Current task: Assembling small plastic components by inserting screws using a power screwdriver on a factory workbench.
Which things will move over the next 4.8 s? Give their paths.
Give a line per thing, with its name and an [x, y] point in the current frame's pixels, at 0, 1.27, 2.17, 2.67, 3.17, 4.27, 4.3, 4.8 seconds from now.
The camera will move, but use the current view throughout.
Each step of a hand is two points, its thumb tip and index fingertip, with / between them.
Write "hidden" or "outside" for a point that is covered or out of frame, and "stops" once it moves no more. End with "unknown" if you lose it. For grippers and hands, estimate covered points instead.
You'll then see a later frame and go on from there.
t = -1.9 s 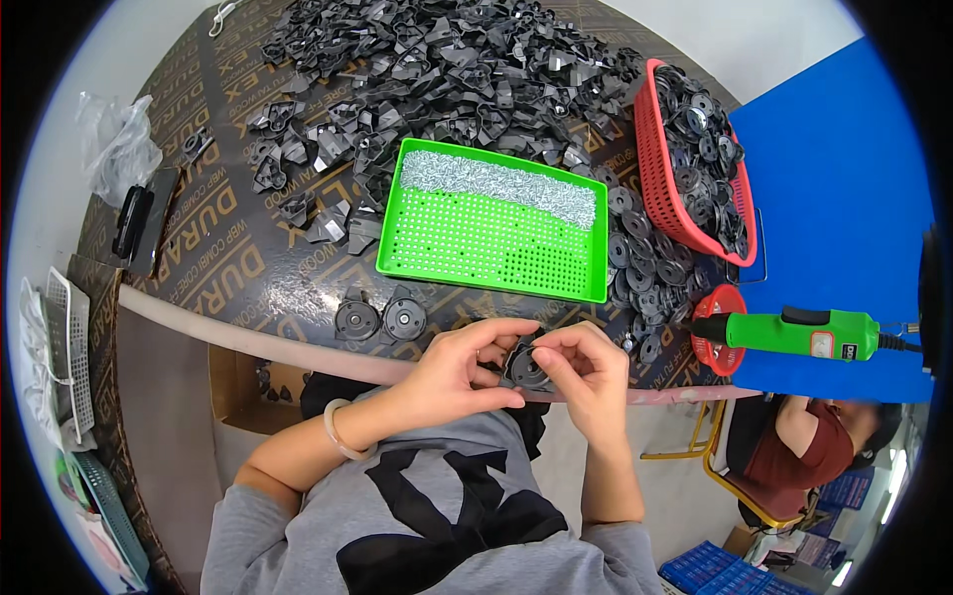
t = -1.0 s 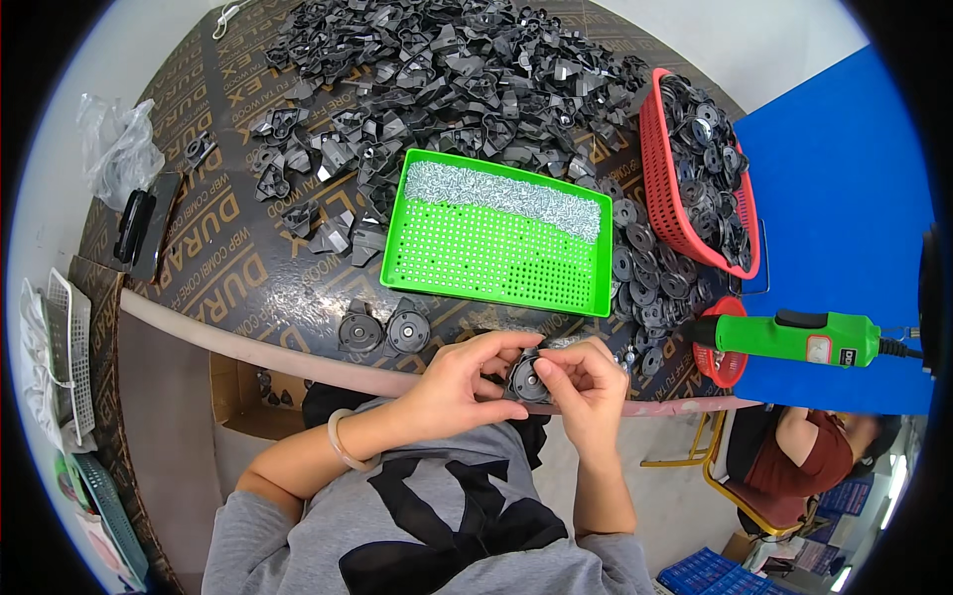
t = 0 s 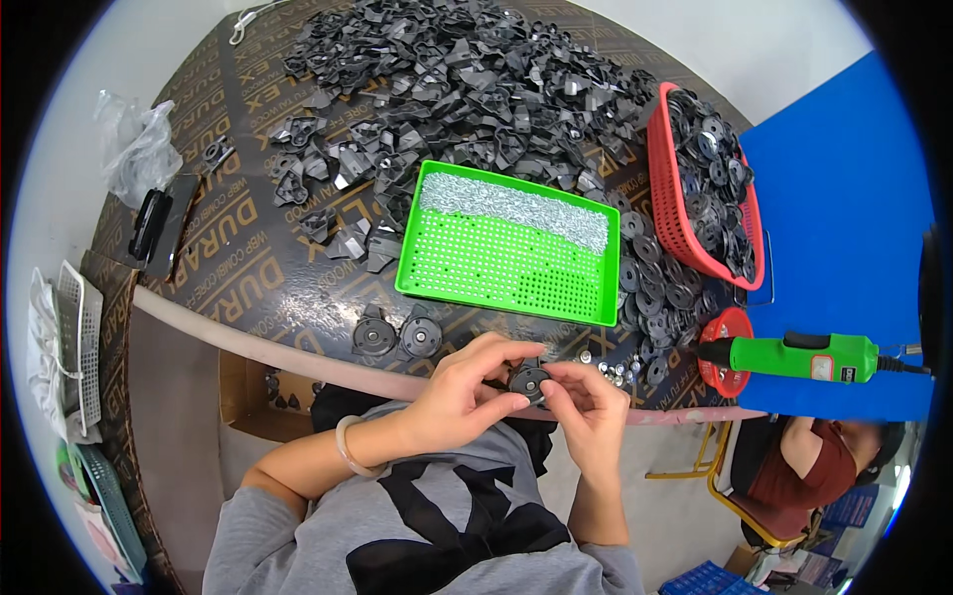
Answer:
black plastic disc assembly: [529, 381] [474, 344] stops
black plastic housing: hidden [406, 333] [554, 398] [551, 397] [557, 400] [548, 402] [548, 402] hidden
black plastic disc: hidden [661, 373] [661, 373] [661, 373] [659, 372] [572, 411] [570, 412] [564, 409]
left hand: [523, 401]/[540, 344] [397, 336]/[427, 296] [546, 430]/[566, 365] [545, 431]/[564, 363] [546, 434]/[567, 364] [542, 442]/[563, 371] stops
right hand: [544, 384]/[548, 367] [579, 362]/[590, 354] [572, 405]/[578, 401] [558, 399]/[574, 403] [649, 384]/[675, 369] [537, 437]/[590, 390] [533, 437]/[585, 390] [534, 429]/[576, 386]

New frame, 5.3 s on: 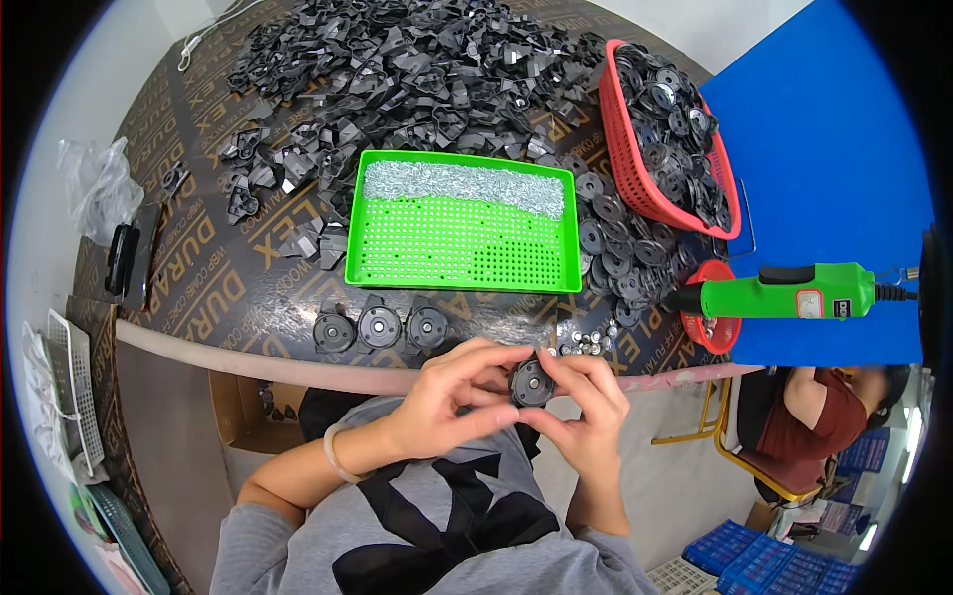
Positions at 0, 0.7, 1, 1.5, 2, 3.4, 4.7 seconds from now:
black plastic disc: [532, 384] [504, 341] [462, 327] [449, 322] stops
black plastic housing: [301, 241] [301, 241] [301, 241] [284, 233] [468, 373] [517, 385] [520, 383]
small silver metal insert: hidden hidden hidden hidden hidden [581, 351] [527, 381]
left hand: [515, 420]/[531, 351] [386, 305]/[382, 279] [287, 259]/[298, 216] [278, 249]/[276, 214] [440, 378]/[481, 349] [517, 411]/[537, 354] [525, 406]/[535, 353]
right hand: [514, 411]/[545, 353] [498, 367]/[519, 318] [464, 351]/[480, 301] [481, 358]/[501, 319] [586, 346]/[596, 337] [589, 354]/[593, 351] [530, 378]/[544, 375]

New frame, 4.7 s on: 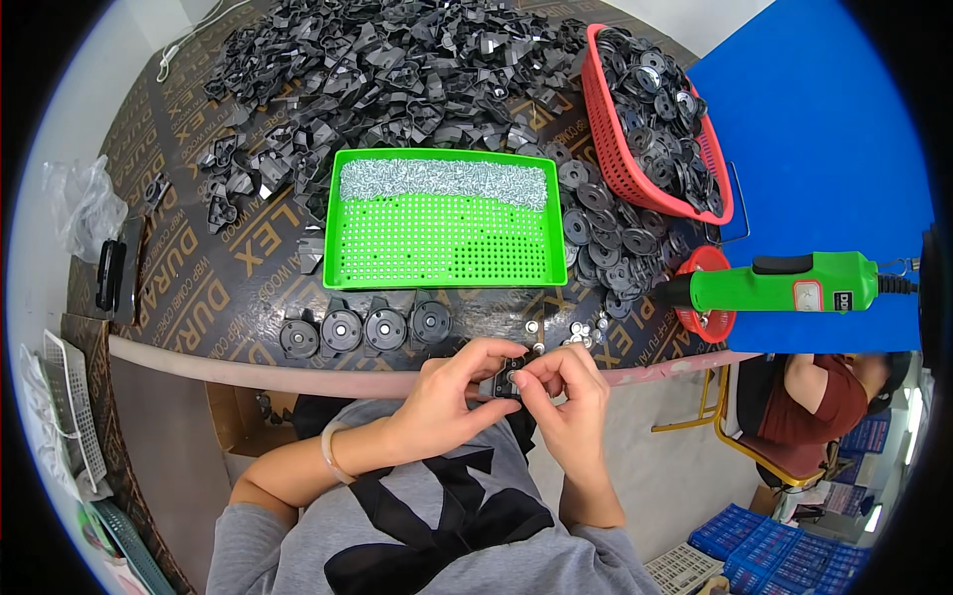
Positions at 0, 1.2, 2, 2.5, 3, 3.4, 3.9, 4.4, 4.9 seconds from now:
black plastic disc: hidden hidden [649, 321] [627, 359] [633, 367] [582, 381] [519, 386] stops
right hand: [517, 375]/[531, 371] [605, 296]/[633, 268] [648, 321]/[678, 301] [627, 352]/[625, 333] [622, 356]/[616, 334] [592, 362]/[588, 363] [531, 365]/[535, 367] [527, 370]/[535, 365] [525, 373]/[533, 369]

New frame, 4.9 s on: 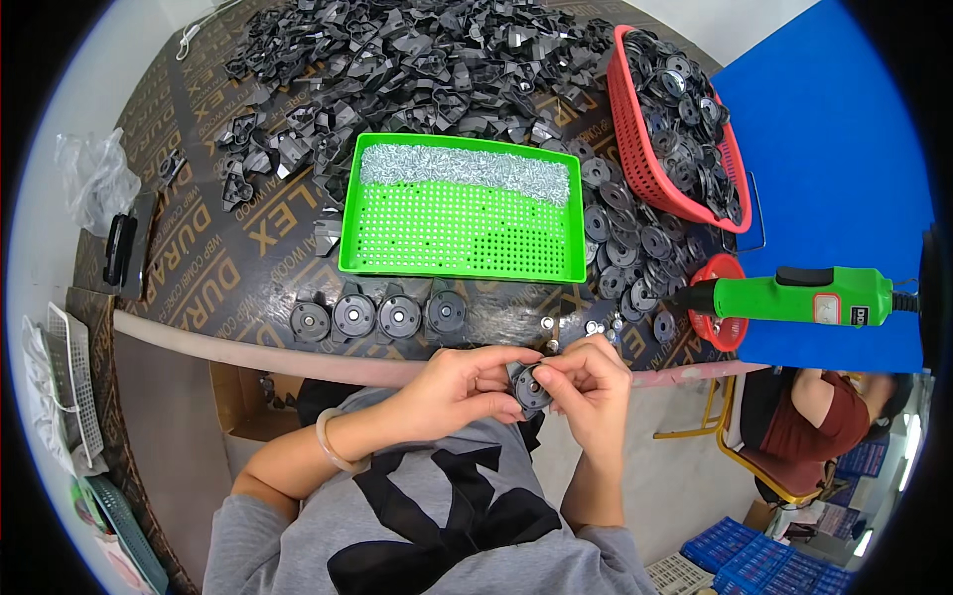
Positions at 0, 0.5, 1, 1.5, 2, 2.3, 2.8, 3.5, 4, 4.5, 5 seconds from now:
black plastic disc: [533, 387] [525, 385] [517, 391] [494, 343] [478, 326] stops
black plastic housing: [326, 235] [326, 235] [326, 235] [326, 235] [322, 231] [285, 218] [472, 392] [502, 380] [508, 385] [513, 384] [518, 387]
small silver metal insert: hidden hidden hidden hidden hidden [546, 323] [532, 345] [504, 385] [515, 380] [518, 383] hidden
left hand: [515, 407]/[540, 358] [511, 409]/[536, 353] [515, 413]/[524, 372] [314, 250]/[310, 222] [322, 250]/[321, 211] [286, 241]/[282, 176] [439, 382]/[487, 331] [485, 367]/[518, 353] [490, 372]/[521, 354] [498, 367]/[530, 356] [488, 359]/[524, 343]
right hand: [537, 369]/[545, 366] [530, 367]/[542, 363] [529, 387]/[540, 369] [506, 330]/[517, 317] [557, 323]/[564, 309] [555, 332]/[569, 321] [552, 330]/[565, 319] [501, 394]/[515, 378] [513, 388]/[532, 376] [522, 397]/[540, 384] [543, 396]/[546, 388]

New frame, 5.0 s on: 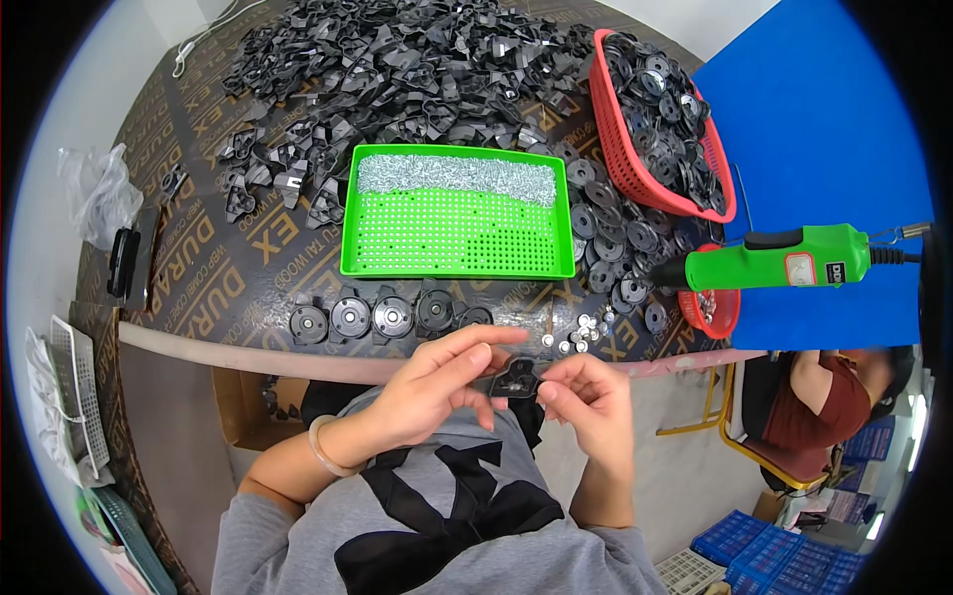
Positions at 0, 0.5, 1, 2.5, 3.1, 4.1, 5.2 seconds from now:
black plastic housing: [515, 379] [528, 364] hidden [526, 368] [519, 367] [530, 371] [526, 363]
black plastic disc: [655, 317] [655, 317] [655, 317] [655, 317] [655, 317] [652, 326] [543, 377]
small silver metal insert: hidden hidden hidden [546, 376] [523, 369] [529, 372] hidden
left hand: [485, 352]/[519, 336] [510, 383]/[526, 337] [558, 344]/[582, 311] [512, 401]/[524, 332] [510, 399]/[522, 330] [511, 398]/[525, 330] [521, 403]/[536, 333]
right hand: [540, 387]/[543, 379] [549, 380]/[548, 381] [595, 350]/[603, 341] [546, 380]/[551, 375] [527, 367]/[544, 369] [631, 338]/[667, 320] [513, 404]/[567, 363]

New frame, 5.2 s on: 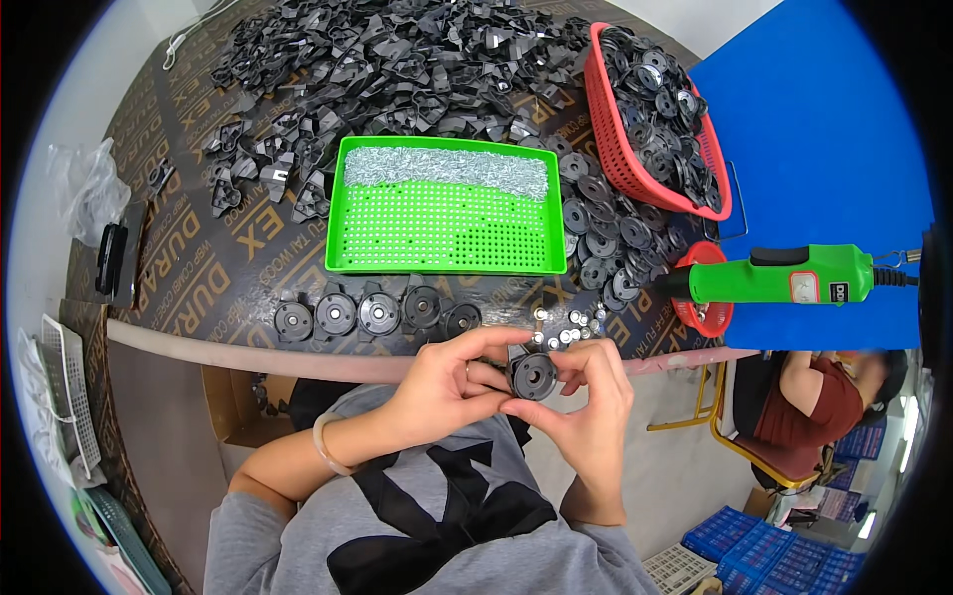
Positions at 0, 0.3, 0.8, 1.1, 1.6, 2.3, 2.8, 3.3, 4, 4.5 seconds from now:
black plastic disc: [533, 376] [531, 373] [529, 373] [528, 371] [525, 376] [594, 350] [607, 327] [586, 349] [529, 360] [522, 362]
right hand: [503, 404]/[558, 363] [501, 405]/[556, 360] [500, 405]/[557, 357] [502, 410]/[554, 344] [513, 409]/[540, 347] [612, 388]/[581, 315] [638, 346]/[597, 293] [605, 338]/[597, 331] [545, 339]/[551, 347] [541, 341]/[549, 346]

